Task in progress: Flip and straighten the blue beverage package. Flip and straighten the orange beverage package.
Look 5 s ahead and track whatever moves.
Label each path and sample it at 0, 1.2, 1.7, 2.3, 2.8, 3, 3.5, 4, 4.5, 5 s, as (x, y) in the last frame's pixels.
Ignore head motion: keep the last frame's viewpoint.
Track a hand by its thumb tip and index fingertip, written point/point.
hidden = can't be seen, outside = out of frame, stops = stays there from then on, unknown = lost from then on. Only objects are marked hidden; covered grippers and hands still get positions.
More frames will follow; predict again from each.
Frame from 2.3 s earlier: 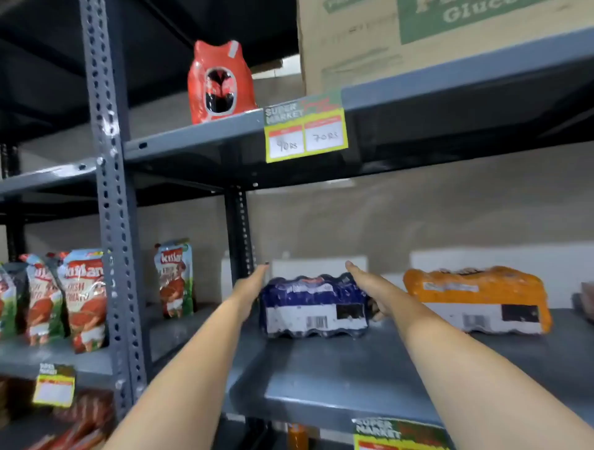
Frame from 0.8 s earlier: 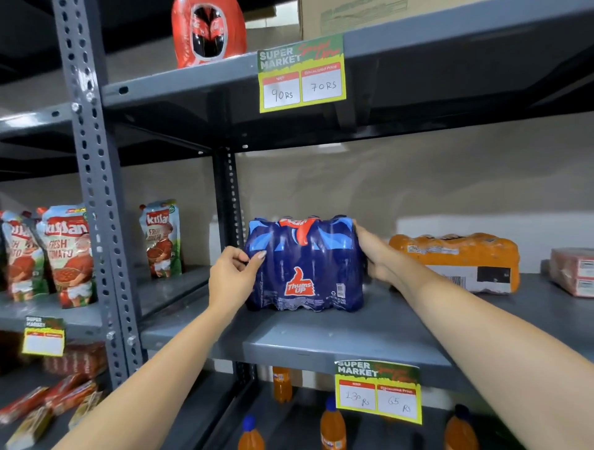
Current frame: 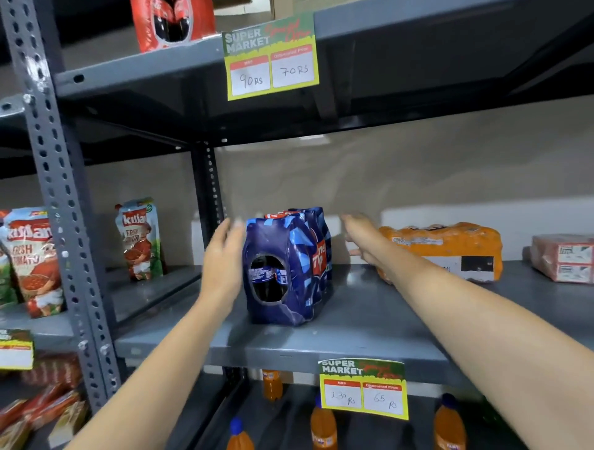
blue Thums Up bottle pack: (288, 266) (278, 259) (276, 272) stops
orange Fanta bottle pack: (444, 251) (444, 251) (444, 251) (444, 251) (444, 251) (437, 254) (441, 244) (452, 251) (449, 251) (454, 257)
left hand: (241, 219)/(232, 219) (248, 230)/(249, 234) (234, 240)/(241, 240) (195, 211)/(203, 204) (397, 217)/(387, 202) (390, 213)/(378, 231) (412, 230)/(407, 237) (425, 273)/(384, 246) (406, 235)/(378, 241) (412, 233)/(418, 237)
right hand: (341, 213)/(348, 217) (300, 235)/(313, 233) (305, 247)/(315, 241) (374, 195)/(395, 189) (487, 208)/(498, 225) (469, 210)/(472, 239) (476, 226)/(478, 234) (493, 266)/(512, 242) (507, 209)/(481, 233) (510, 205)/(493, 240)

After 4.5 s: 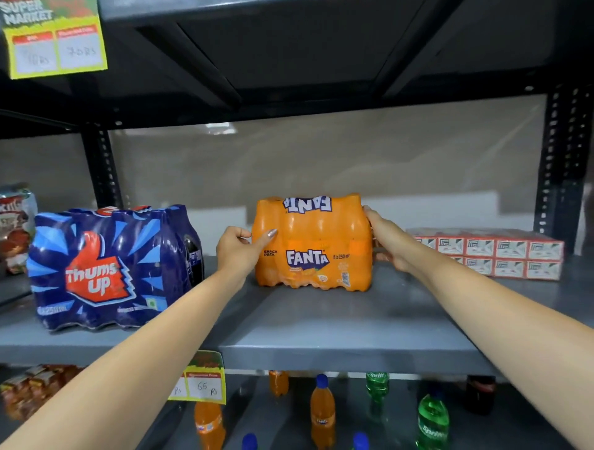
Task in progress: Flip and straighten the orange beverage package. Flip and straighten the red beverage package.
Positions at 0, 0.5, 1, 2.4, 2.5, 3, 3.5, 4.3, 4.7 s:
orange Fanta bottle pack: (313, 243) (313, 249) (313, 249) (307, 248) (302, 251) (294, 264) stops
red Maaza juice carton pack: (484, 254) (484, 254) (484, 254) (484, 254) (484, 254) (484, 254) (484, 254) (472, 254) (468, 238)
left hand: (273, 227)/(249, 233) (285, 226)/(293, 229) (322, 214)/(295, 205) (262, 200)/(273, 216) (255, 201)/(268, 219) (235, 205)/(251, 226) (263, 224)/(220, 184) (429, 222)/(424, 240) (430, 235)/(405, 226)
right hand: (362, 204)/(350, 226) (349, 202)/(341, 233) (333, 192)/(316, 212) (326, 221)/(341, 221) (322, 222)/(343, 221) (318, 228)/(347, 226) (399, 181)/(413, 191) (510, 234)/(521, 244) (514, 233)/(518, 224)

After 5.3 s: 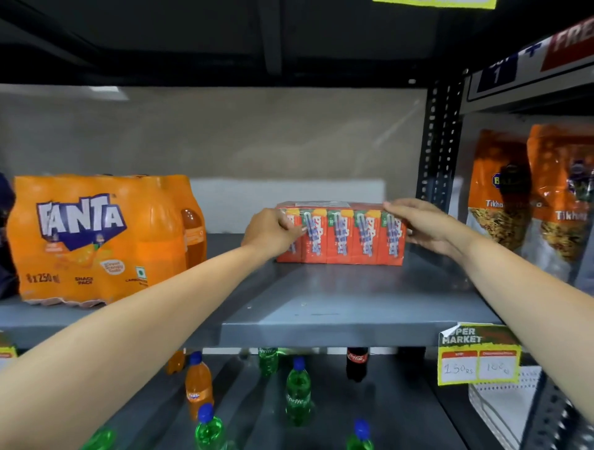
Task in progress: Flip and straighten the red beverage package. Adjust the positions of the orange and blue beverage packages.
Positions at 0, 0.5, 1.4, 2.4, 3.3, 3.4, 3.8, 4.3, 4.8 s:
red Maaza juice carton pack: (342, 233) (349, 241) (334, 242) (348, 236) (370, 260) (372, 261) (373, 262) (329, 267) (329, 267)
left hand: (302, 226)/(295, 236) (322, 232)/(310, 227) (331, 212)/(313, 208) (302, 197)/(301, 217) (303, 215)/(295, 230) (301, 215)/(295, 228) (295, 214)/(292, 225) outside (45, 194)/(62, 189)
right hand: (378, 206)/(383, 210) (370, 202)/(392, 216) (358, 205)/(355, 211) (388, 202)/(387, 225) (428, 207)/(420, 237) (431, 208)/(422, 237) (431, 207)/(418, 243) (328, 159)/(324, 138) (115, 259)/(179, 205)

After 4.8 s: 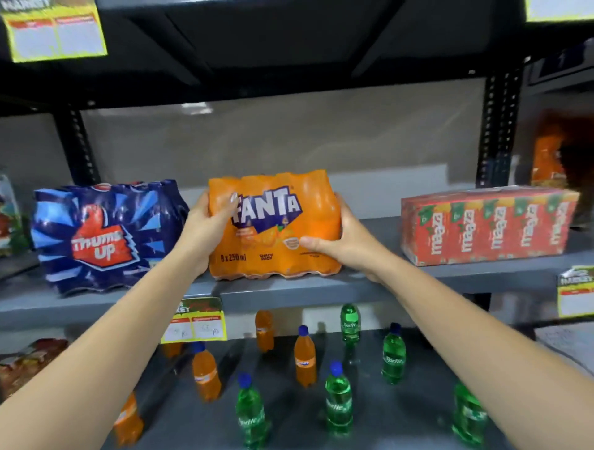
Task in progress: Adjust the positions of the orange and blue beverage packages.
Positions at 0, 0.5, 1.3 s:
orange Fanta bottle pack: (274, 225) (304, 223) (302, 223)
left hand: (235, 191)/(227, 189) (265, 188)/(254, 184) (136, 152)/(94, 123)
right hand: (298, 236)/(322, 193) (334, 236)/(349, 192) (291, 181)/(301, 153)

